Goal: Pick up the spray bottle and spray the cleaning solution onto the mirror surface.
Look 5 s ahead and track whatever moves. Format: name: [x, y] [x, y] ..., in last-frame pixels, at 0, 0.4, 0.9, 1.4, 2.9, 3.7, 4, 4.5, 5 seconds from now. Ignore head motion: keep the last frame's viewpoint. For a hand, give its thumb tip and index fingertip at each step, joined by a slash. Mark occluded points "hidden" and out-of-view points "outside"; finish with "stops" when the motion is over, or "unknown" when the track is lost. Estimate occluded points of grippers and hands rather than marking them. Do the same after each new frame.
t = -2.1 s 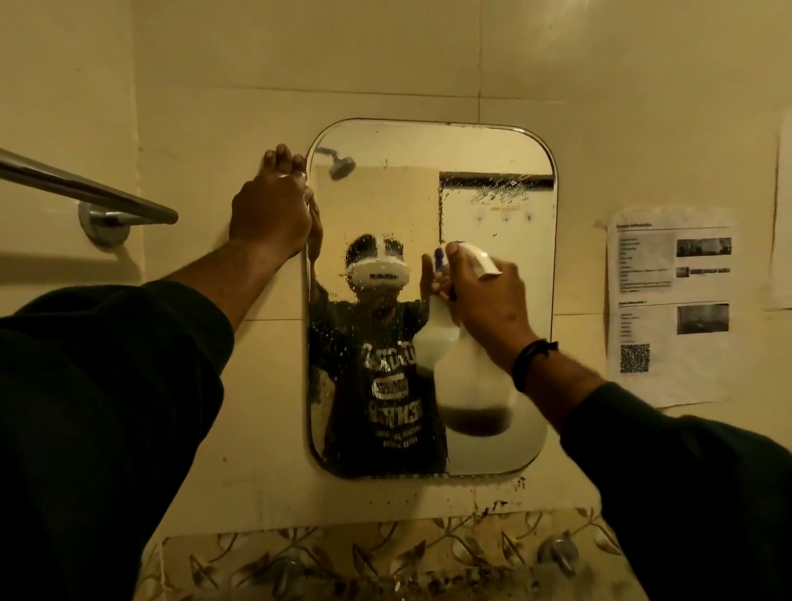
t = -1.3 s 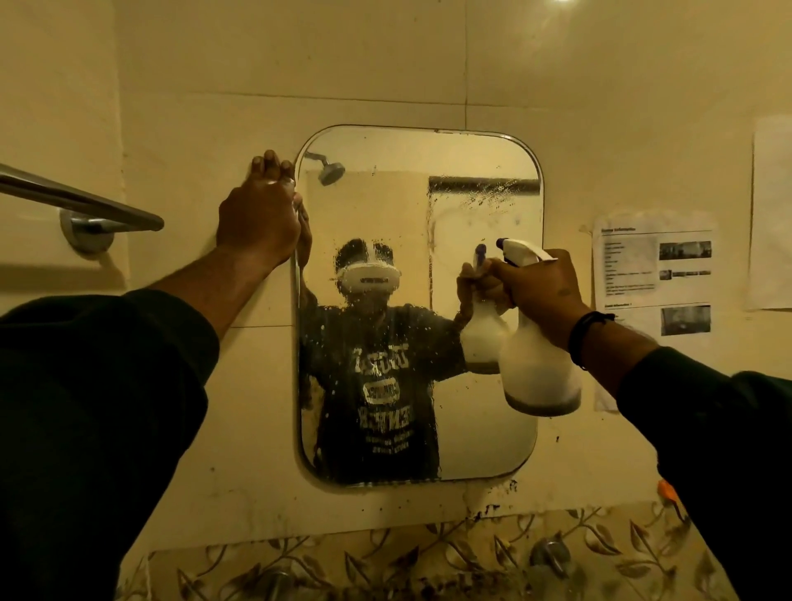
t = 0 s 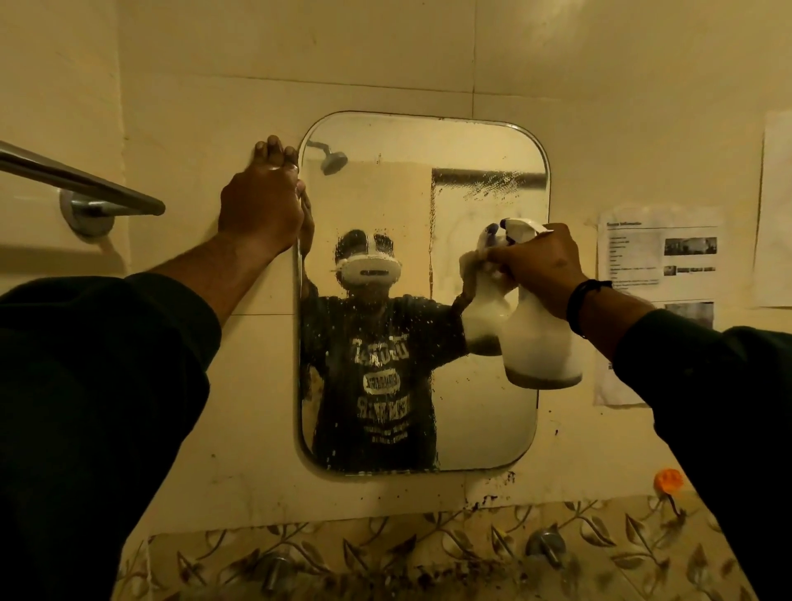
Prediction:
white spray bottle with blue nozzle: [540, 315] [537, 311] [503, 276] [468, 268] [506, 361] outside outside outside outside
left hand: [290, 181]/[286, 169] [288, 179]/[286, 173] [289, 181]/[287, 171] [288, 181]/[287, 171] [432, 334]/[437, 325] outside outside outside outside
right hand: [481, 250]/[510, 239] [482, 243]/[492, 231] [458, 219]/[468, 209] [422, 215]/[432, 215] [485, 253]/[474, 269] outside outside outside outside

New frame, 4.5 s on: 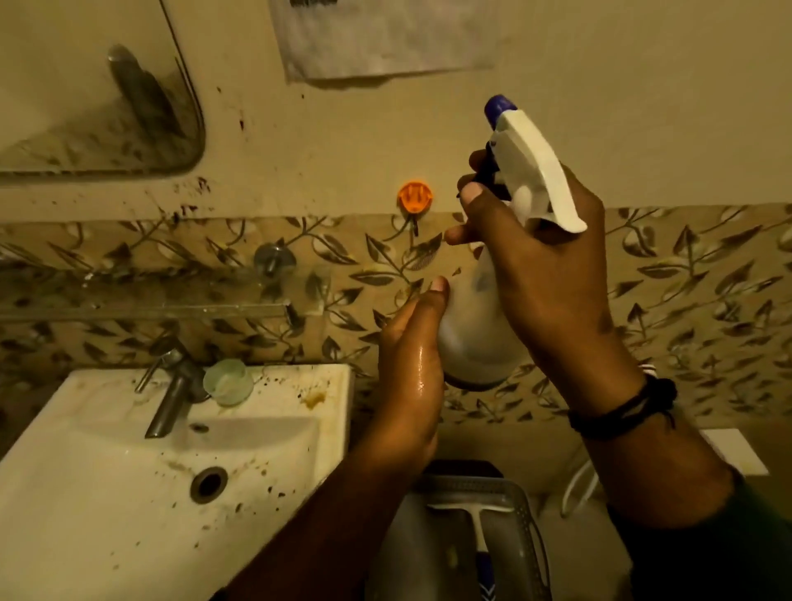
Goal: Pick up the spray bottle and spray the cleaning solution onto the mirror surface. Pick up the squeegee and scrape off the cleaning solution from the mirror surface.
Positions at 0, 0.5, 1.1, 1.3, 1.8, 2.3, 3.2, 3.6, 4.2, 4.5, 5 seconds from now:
white spray bottle with blue nozzle: [495, 273] [455, 465] [431, 523] [429, 525] [426, 530] [422, 530] [422, 530] [422, 530] hidden hidden hidden
white squeegee with blue handle: [480, 545] [480, 545] [480, 545] [480, 545] [480, 545] [480, 545] [477, 541] [499, 487] [480, 231] [285, 6] outside
left hand: [446, 276]/[469, 283] [413, 487]/[417, 472] [397, 512]/[407, 507] [399, 515]/[410, 511] [401, 519]/[415, 512] [428, 534]/[425, 531] [471, 537]/[485, 544] [497, 487]/[516, 498] [480, 213]/[506, 230] outside/[340, 28] unknown
right hand: [472, 182]/[495, 142] [421, 460]/[433, 437] [411, 509]/[417, 490] [409, 513]/[417, 494] [404, 522]/[417, 495] [422, 561]/[434, 503] [483, 518]/[478, 534] [507, 479]/[499, 494] [503, 207]/[477, 231] outside/[279, 8] unknown

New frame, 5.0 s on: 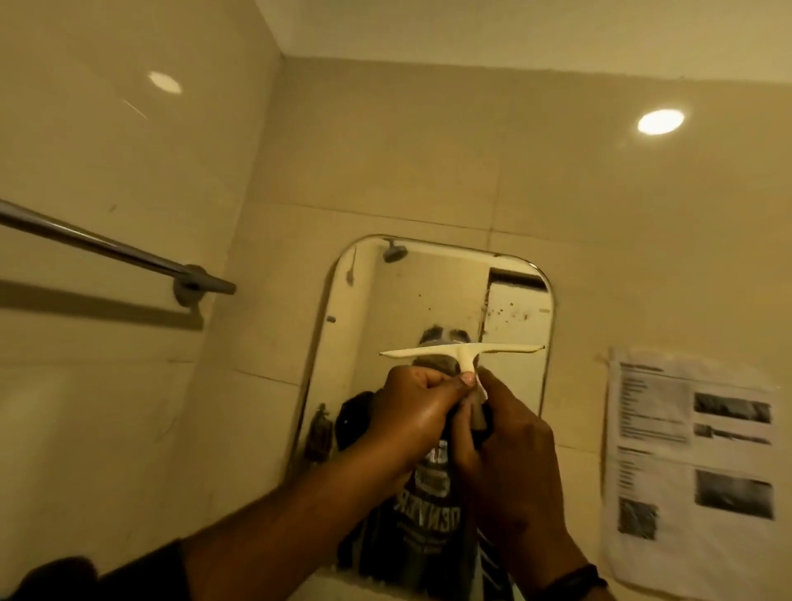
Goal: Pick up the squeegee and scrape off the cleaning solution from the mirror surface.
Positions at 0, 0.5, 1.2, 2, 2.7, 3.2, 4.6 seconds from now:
white squeegee with blue handle: [470, 390] [391, 292] [351, 283] [385, 325] [384, 279] [397, 275] [404, 329]
left hand: [471, 369]/[478, 393] [385, 286]/[387, 305] [347, 248]/[347, 245] stops
right hand: [456, 400]/[462, 363] [402, 317]/[408, 269] [366, 292]/[348, 254] [406, 386]/[393, 319] [385, 289]/[393, 251] [405, 276]/[406, 255] [404, 341]/[412, 301]

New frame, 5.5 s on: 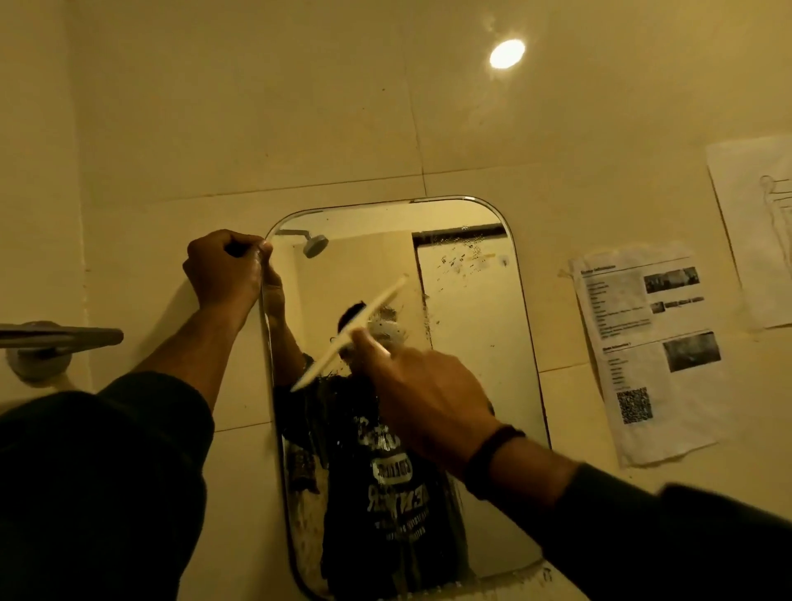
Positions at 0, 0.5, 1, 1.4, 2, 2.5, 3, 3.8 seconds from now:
white squeegee with blue handle: [369, 347] [425, 352] [409, 343] [353, 290] [399, 251] [420, 252] [445, 287] [421, 315]
right hand: [377, 367]/[359, 320] [441, 378]/[416, 329] [426, 363]/[400, 321] [363, 315]/[343, 265] [406, 264]/[400, 217] [427, 265]/[425, 218] [447, 308]/[448, 263] [426, 336]/[432, 308]

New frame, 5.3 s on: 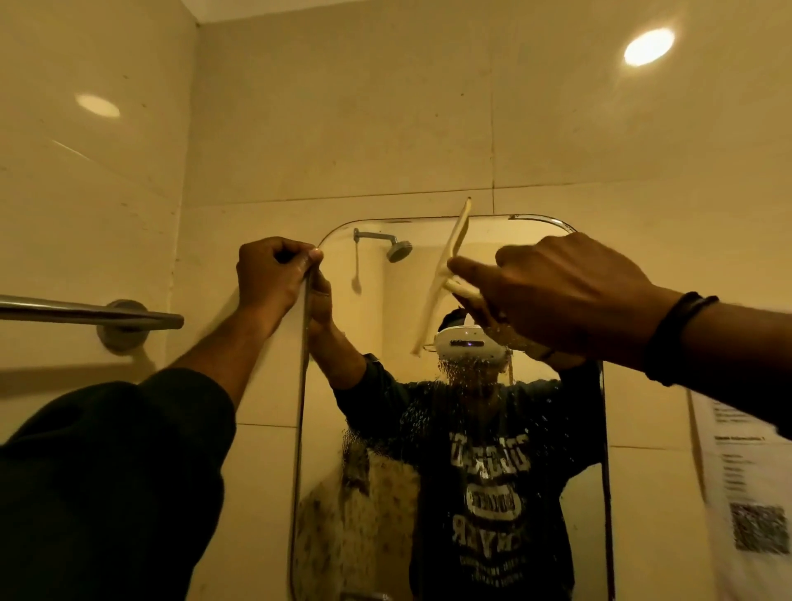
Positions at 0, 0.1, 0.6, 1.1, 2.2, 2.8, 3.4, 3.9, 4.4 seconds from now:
white squeegee with blue handle: [458, 280] [448, 247] [395, 258] [459, 273] [469, 302] [529, 311] [542, 372] [326, 275] [460, 412]
right hand: [494, 291]/[453, 237] [477, 278]/[452, 216] [410, 296]/[401, 234] [478, 325]/[466, 258] [476, 321]/[462, 280] [553, 315]/[526, 292] [559, 394]/[537, 347] [310, 285]/[313, 271] [459, 455]/[441, 379]

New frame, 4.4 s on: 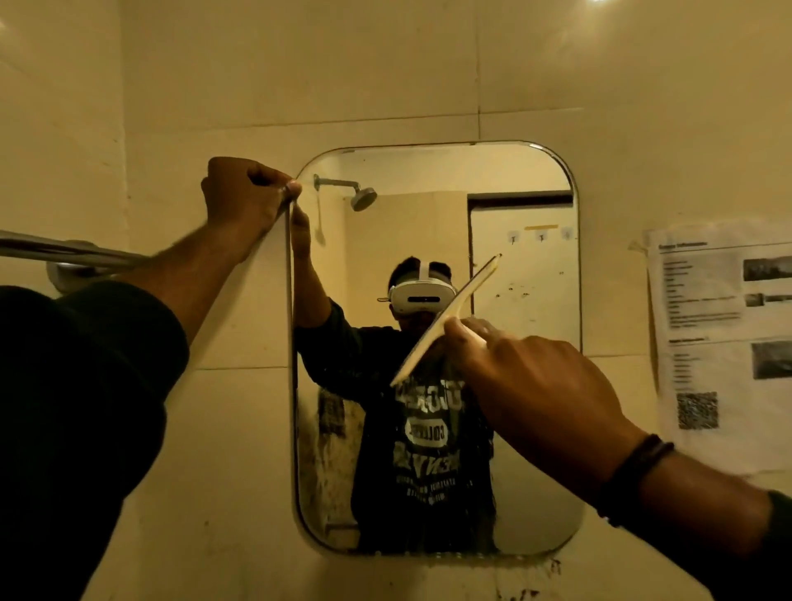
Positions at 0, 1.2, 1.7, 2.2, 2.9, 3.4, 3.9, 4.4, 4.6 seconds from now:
white squeegee with blue handle: [460, 330] [530, 312] [536, 259] [536, 378] [443, 350] [353, 348] [310, 381] [420, 350] [328, 346]
right hand: [461, 369]/[441, 300] [538, 343]/[526, 289] [556, 261]/[538, 237] [560, 403]/[527, 351] [457, 395]/[441, 332] [355, 376]/[333, 337] [313, 410]/[290, 370] [465, 380]/[417, 335] [341, 366]/[306, 327]

